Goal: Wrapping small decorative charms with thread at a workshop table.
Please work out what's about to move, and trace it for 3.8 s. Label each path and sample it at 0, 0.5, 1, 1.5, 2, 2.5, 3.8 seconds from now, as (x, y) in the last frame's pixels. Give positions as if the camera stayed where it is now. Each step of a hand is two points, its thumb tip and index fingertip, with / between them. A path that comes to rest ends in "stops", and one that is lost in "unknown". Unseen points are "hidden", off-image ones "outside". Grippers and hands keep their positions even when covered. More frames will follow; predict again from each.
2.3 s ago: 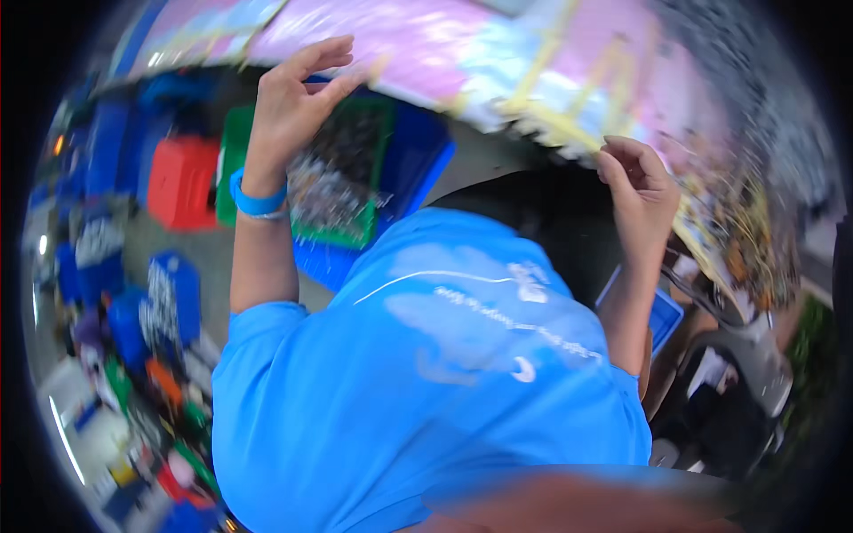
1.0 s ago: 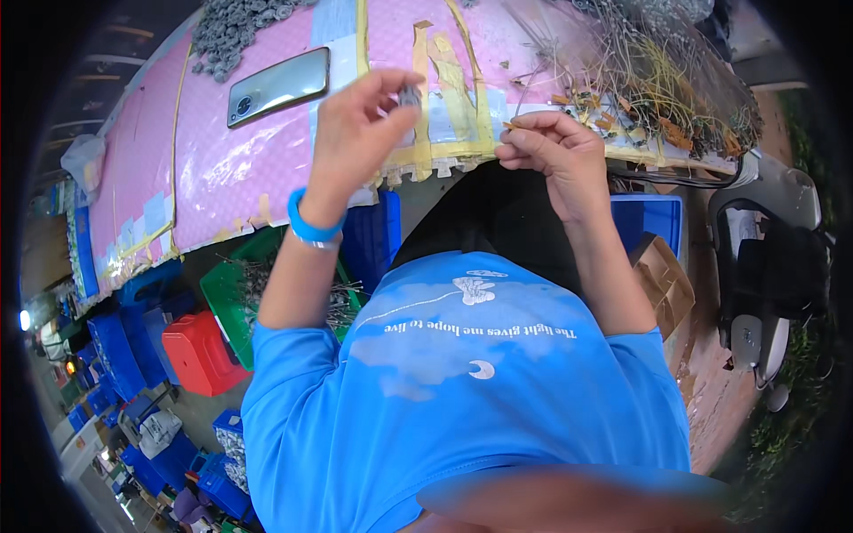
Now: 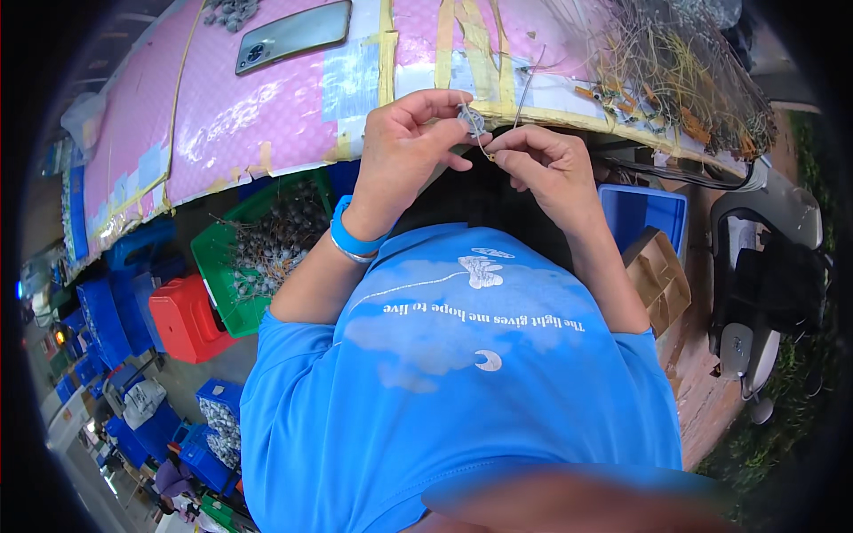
gray round plastic base: (471, 121) (467, 120) (467, 119) (469, 126) (498, 158) (505, 133) (434, 88)
thin wire with yellow end: (500, 152) (491, 155) (485, 158) (514, 137) (509, 135) (505, 147) (472, 43)
left hand: (464, 122)/(470, 96) (461, 121)/(469, 95) (465, 125)/(473, 94) (455, 119)/(474, 102) (486, 149)/(502, 135) (505, 165)/(509, 106) (446, 108)/(431, 64)
right hand: (500, 154)/(489, 148) (493, 157)/(484, 153) (486, 158)/(480, 158) (481, 170)/(464, 157) (524, 122)/(508, 117) (511, 100)/(499, 99) (467, 95)/(460, 62)

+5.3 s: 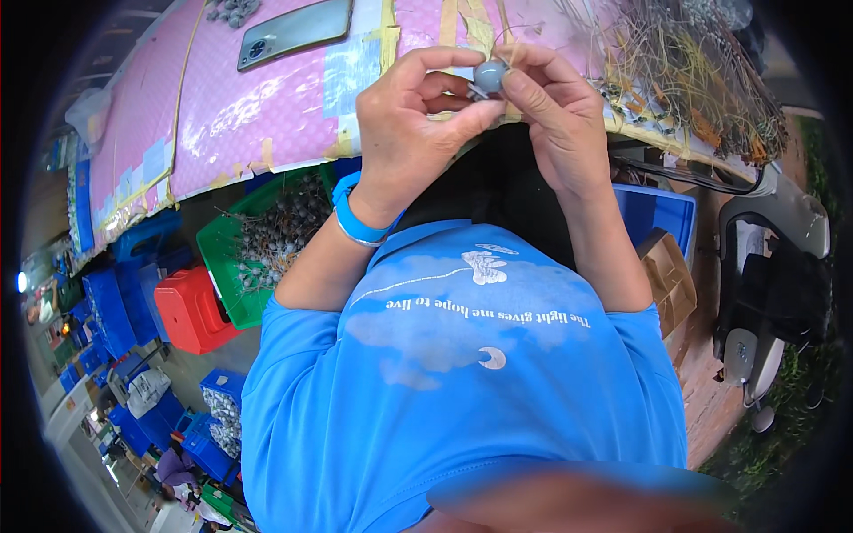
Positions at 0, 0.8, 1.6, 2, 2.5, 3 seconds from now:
gray round plastic base: (481, 88) (481, 112) (217, 242) hidden hidden hidden
thin wire with yellow end: (508, 47) (496, 60) hidden hidden hidden hidden
gray domed plastic cap: (490, 76) (489, 110) (218, 239) hidden hidden hidden
thin wire with yellow end: hidden hidden hidden hidden (605, 31) (578, 28)
left hand: (495, 106)/(487, 55) (478, 128)/(473, 99) (218, 253)/(214, 237) (212, 155)/(202, 146) outside outside
right hand: (515, 78)/(500, 53) (512, 110)/(499, 94) (519, 72)/(519, 57) (575, 19)/(561, 20) (615, 48)/(600, 35) (589, 41)/(572, 33)

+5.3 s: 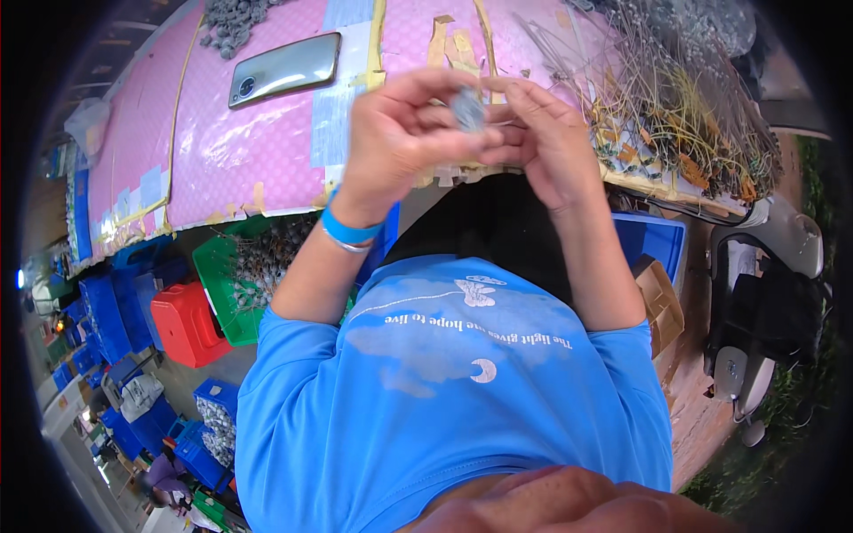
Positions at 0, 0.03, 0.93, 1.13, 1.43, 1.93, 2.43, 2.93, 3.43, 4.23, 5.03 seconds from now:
gray round plastic base: (468, 109) (446, 91) (458, 193) (447, 183) (429, 169) (416, 163) (444, 151) (484, 148) (451, 192) (252, 266) hidden
thin wire with yellow end: (490, 96) (492, 99) (537, 186) (493, 183) (494, 165) (496, 140) (498, 115) (492, 94) (506, 189) (268, 240) hidden
gray domed plastic cap: hidden hidden hidden outside (501, 30) (430, 160) (455, 149) (488, 138) (459, 190) (254, 262) hidden
left hand: (479, 137)/(474, 79) (457, 122)/(449, 63) (458, 218)/(467, 174) (448, 209)/(455, 160) (440, 192)/(433, 143) (429, 185)/(414, 131) (441, 168)/(443, 132) (488, 185)/(487, 118) (445, 206)/(436, 179) (255, 278)/(249, 264) outside
right hand: (512, 92)/(487, 89) (522, 88)/(499, 84) outside outside (509, 3)/outside (448, 173)/(439, 144) (472, 158)/(463, 135) (504, 143)/(475, 118) (481, 198)/(471, 168) (425, 209)/(409, 173) (527, 126)/(517, 121)

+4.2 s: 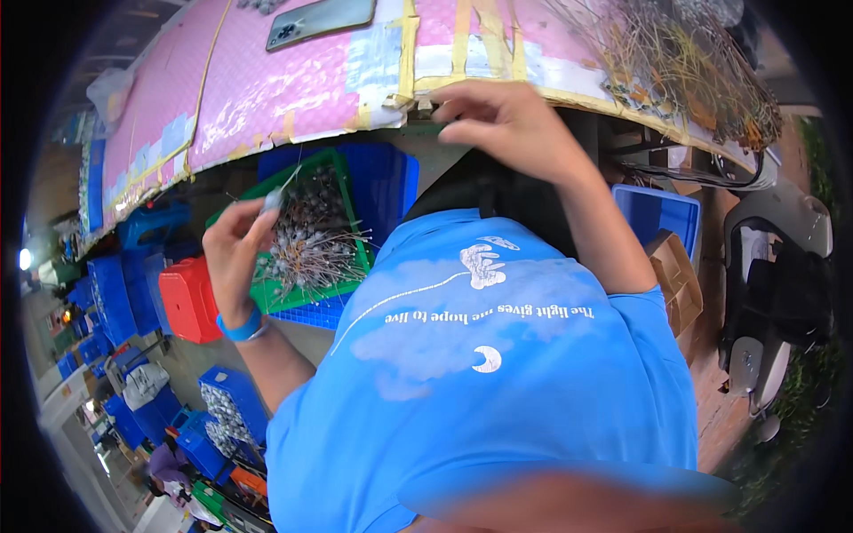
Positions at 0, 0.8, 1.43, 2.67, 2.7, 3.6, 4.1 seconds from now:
gray round plastic base: hidden hidden (361, 14) (501, 130) (502, 129) (489, 102) (454, 132)
thin wire with yellow end: hidden (536, 41) (555, 28) (523, 119) (524, 119) (533, 84) (518, 130)
left hand: (272, 215)/(267, 204) outside (372, 16)/outside (498, 114)/(513, 105) (498, 114)/(512, 105) (493, 122)/(491, 74) (454, 152)/(457, 109)
right hand: (455, 134)/(438, 103) (546, 64)/(536, 61) (546, 39)/(536, 42) (508, 85)/(488, 87) (510, 85)/(491, 88) (497, 52)/(488, 67) outside

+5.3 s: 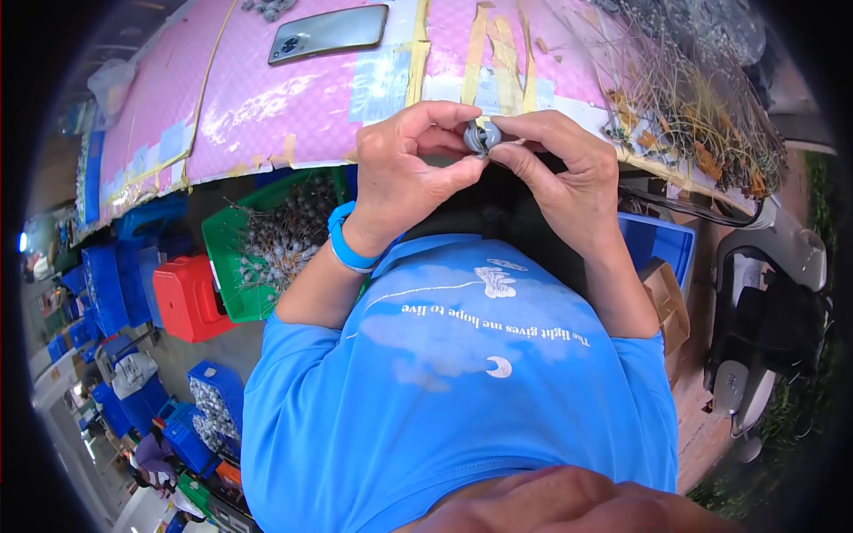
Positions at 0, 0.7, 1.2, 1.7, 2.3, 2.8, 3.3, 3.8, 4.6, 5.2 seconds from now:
gray round plastic base: (475, 137) (512, 141) (486, 126) (435, 170) hidden hidden hidden hidden hidden hidden
thin wire with yellow end: (513, 140) (511, 155) (509, 165) (463, 213) hidden hidden hidden hidden hidden hidden
gray domed plastic cap: (489, 133) (519, 135) (494, 121) (441, 165) hidden hidden hidden hidden hidden hidden
gray round plastic base: hidden hidden hidden hidden hidden hidden outside (475, 106) (470, 121) (507, 163)
thin wire with yellow end: hidden hidden hidden hidden hidden (614, 46) (543, 92) (509, 107) (517, 186) (510, 218)
left hand: (475, 156)/(472, 112) (499, 153)/(520, 108) (489, 144)/(477, 114) (431, 189)/(420, 165) (271, 178)/(257, 156) outside (460, 5)/outside (473, 128)/(476, 83) (456, 112)/(475, 95) (494, 145)/(510, 136)
right hand: (502, 150)/(501, 127) (531, 133)/(510, 112) (522, 117)/(512, 106) (476, 142)/(467, 138) (533, 51)/(547, 45) (615, 57)/(610, 50) (549, 93)/(548, 89) (493, 120)/(505, 116) (494, 160)/(500, 150) (536, 110)/(516, 108)

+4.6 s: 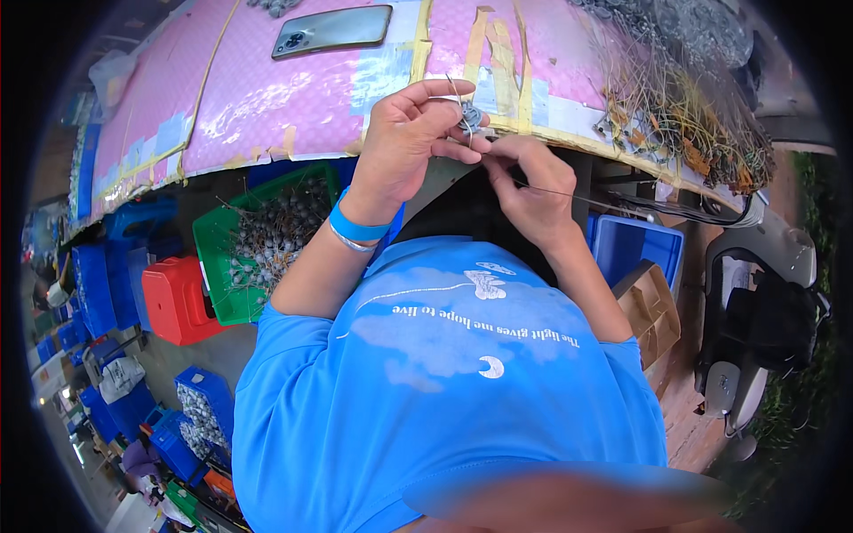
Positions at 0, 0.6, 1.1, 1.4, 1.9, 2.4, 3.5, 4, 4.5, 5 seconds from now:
gray round plastic base: (469, 117) (505, 157) (487, 138) (476, 127) (484, 145) (470, 132) (504, 126) (512, 121) (489, 147) (430, 169)
thin wire with yellow end: (513, 180) (508, 210) (529, 187) (528, 182) (512, 194) (501, 172) hidden (526, 76) (472, 209) (429, 222)
gray domed plastic cap: hidden hidden hidden hidden hidden (540, 23) (514, 124) (517, 109) (497, 145) (437, 166)
left hand: (457, 107)/(474, 93) (493, 139)/(508, 131) (503, 150)/(508, 105) (484, 146)/(483, 103) (485, 165)/(490, 127) (476, 151)/(475, 110) (493, 139)/(505, 103) (522, 142)/(516, 90) (476, 163)/(477, 137) (425, 186)/(422, 160)
right hand: (491, 156)/(497, 146) (533, 107)/(514, 105) (503, 96)/(492, 95) (531, 14)/(533, 10) (558, 4)/(557, 5) (544, 29)/(547, 26) (522, 125)/(514, 111) (537, 104)/(515, 93) (516, 161)/(506, 131) (462, 165)/(445, 153)

